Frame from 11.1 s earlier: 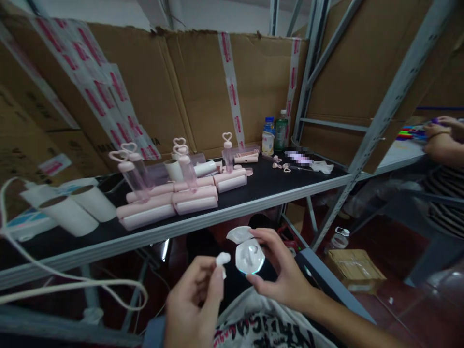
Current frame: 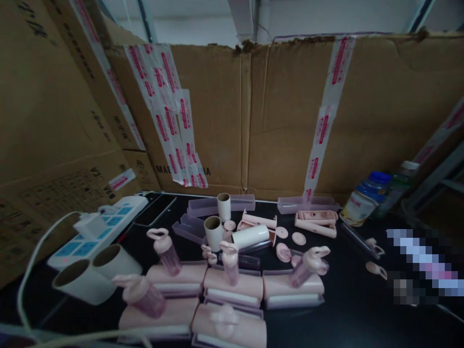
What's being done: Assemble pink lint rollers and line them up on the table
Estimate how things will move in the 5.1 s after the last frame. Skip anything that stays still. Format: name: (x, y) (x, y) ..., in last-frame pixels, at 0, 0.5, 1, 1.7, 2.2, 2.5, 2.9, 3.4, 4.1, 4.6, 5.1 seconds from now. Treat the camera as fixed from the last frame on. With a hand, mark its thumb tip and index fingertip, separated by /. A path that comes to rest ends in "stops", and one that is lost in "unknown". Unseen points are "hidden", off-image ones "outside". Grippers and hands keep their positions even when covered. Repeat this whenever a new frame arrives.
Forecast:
white lint paper roll: (251, 237) (251, 237) (251, 237) (251, 237) (309, 242) (374, 248) outside outside outside outside outside

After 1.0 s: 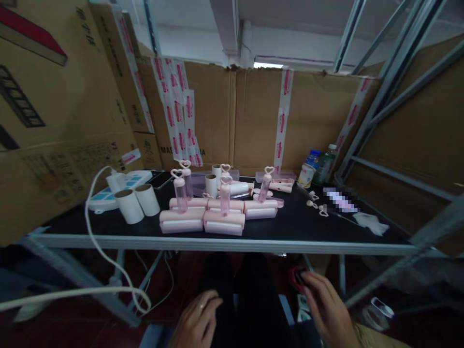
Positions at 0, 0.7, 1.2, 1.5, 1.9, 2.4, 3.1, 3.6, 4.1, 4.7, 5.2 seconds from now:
white lint paper roll: (238, 189) (238, 189) (267, 178) (290, 170) (265, 254) (247, 241) (243, 237) (257, 250) (259, 255) (260, 268) (255, 270)
round pink end cap: hidden hidden hidden hidden hidden hidden (280, 236) (277, 243) (278, 250) (284, 270) (282, 276)
left hand: (214, 309)/(230, 301) (210, 231)/(219, 230) (209, 229)/(219, 230) (226, 246)/(236, 247) (271, 259)/(268, 234) (254, 245)/(250, 225) (252, 241)/(248, 223) (263, 260)/(266, 236) (267, 265)/(263, 232) (265, 278)/(271, 232) (263, 287)/(274, 248)
right hand: (307, 289)/(301, 276) (270, 184)/(270, 181) unknown

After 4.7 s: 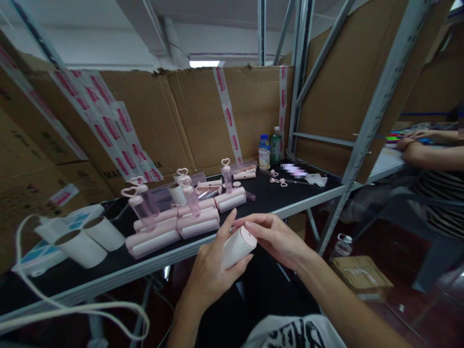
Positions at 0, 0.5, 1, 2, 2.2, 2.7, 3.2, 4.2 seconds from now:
white lint paper roll: (238, 247) (236, 256) (228, 252) (232, 264) (230, 258) (230, 253) stops
round pink end cap: (249, 237) (249, 243) (237, 228) (246, 237) (245, 235) (248, 232) (245, 233) (243, 231)
left hand: (242, 253)/(234, 214) (242, 260)/(242, 225) (238, 245)/(220, 215) (245, 258)/(234, 246) (244, 256)/(237, 242) (244, 254)/(236, 243) (244, 252)/(236, 240) (243, 249)/(234, 236)
right hand: (244, 226)/(234, 224) (246, 233)/(240, 231) (230, 251)/(230, 217) (249, 253)/(240, 229) (249, 250)/(240, 230) (251, 243)/(246, 224) (249, 243)/(242, 224) (250, 254)/(241, 212)

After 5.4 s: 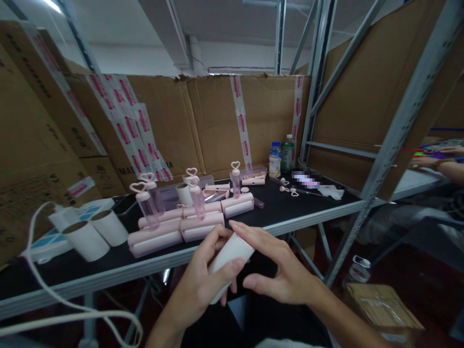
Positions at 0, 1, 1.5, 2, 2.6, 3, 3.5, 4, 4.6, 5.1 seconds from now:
white lint paper roll: (230, 263) (209, 262) (201, 259) (193, 240) (215, 233) (218, 235) (217, 236) (233, 259) (228, 255) (211, 253)
round pink end cap: (244, 240) (220, 229) (204, 221) (164, 229) hidden hidden hidden hidden hidden hidden
round pink end cap: (245, 189) hidden hidden (270, 199) (247, 234) (250, 236) (248, 240) (249, 295) (233, 287) (216, 283)
left hand: (247, 258)/(238, 241) (215, 247)/(219, 222) (206, 238)/(203, 218) (187, 230)/(170, 221) (211, 229)/(191, 220) (213, 230)/(196, 228) (211, 228)/(196, 228) (229, 239)/(221, 222) (224, 231)/(221, 218) (205, 231)/(209, 222)
right hand: (242, 294)/(235, 231) (247, 198)/(245, 194) (246, 195)/(244, 190) (266, 200)/(273, 201) (244, 246)/(248, 225) (249, 246)/(247, 230) (249, 253)/(245, 233) (235, 320)/(247, 219) (250, 259)/(251, 197) (239, 172)/(240, 167)

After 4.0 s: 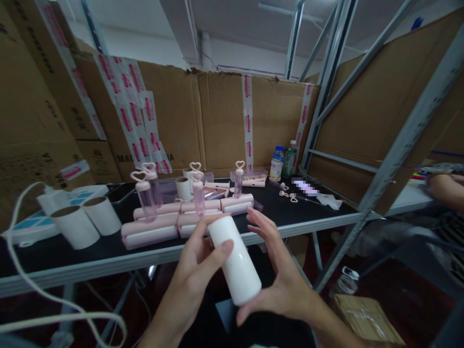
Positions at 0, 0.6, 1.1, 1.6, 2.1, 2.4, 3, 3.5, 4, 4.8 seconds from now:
white lint paper roll: (235, 260) (227, 256) (210, 252) (208, 252) (220, 252) (223, 252) (237, 259) (232, 258) (232, 258) (238, 270)
round pink end cap: (249, 299) (230, 289) (215, 282) (214, 282) (225, 279) (232, 283) (246, 295) hidden hidden hidden
pink lint roller frame: (254, 183) (254, 183) (249, 184) (265, 177) (294, 215) (259, 254) (254, 255) (249, 255) (249, 253) (258, 271)
left hand: (233, 238)/(224, 220) (227, 230)/(221, 216) (207, 228)/(210, 219) (205, 229)/(209, 223) (214, 230)/(220, 231) (220, 230)/(218, 230) (233, 236)/(226, 227) (229, 236)/(223, 225) (230, 236)/(225, 226) (250, 248)/(235, 229)
right hand: (232, 324)/(253, 219) (252, 261)/(257, 197) (242, 172)/(243, 167) (272, 163)/(271, 163) (293, 199)/(283, 206) (257, 227)/(245, 247) (255, 228)/(245, 244) (250, 231)/(241, 246) (249, 229)/(242, 245) (260, 223)/(249, 241)

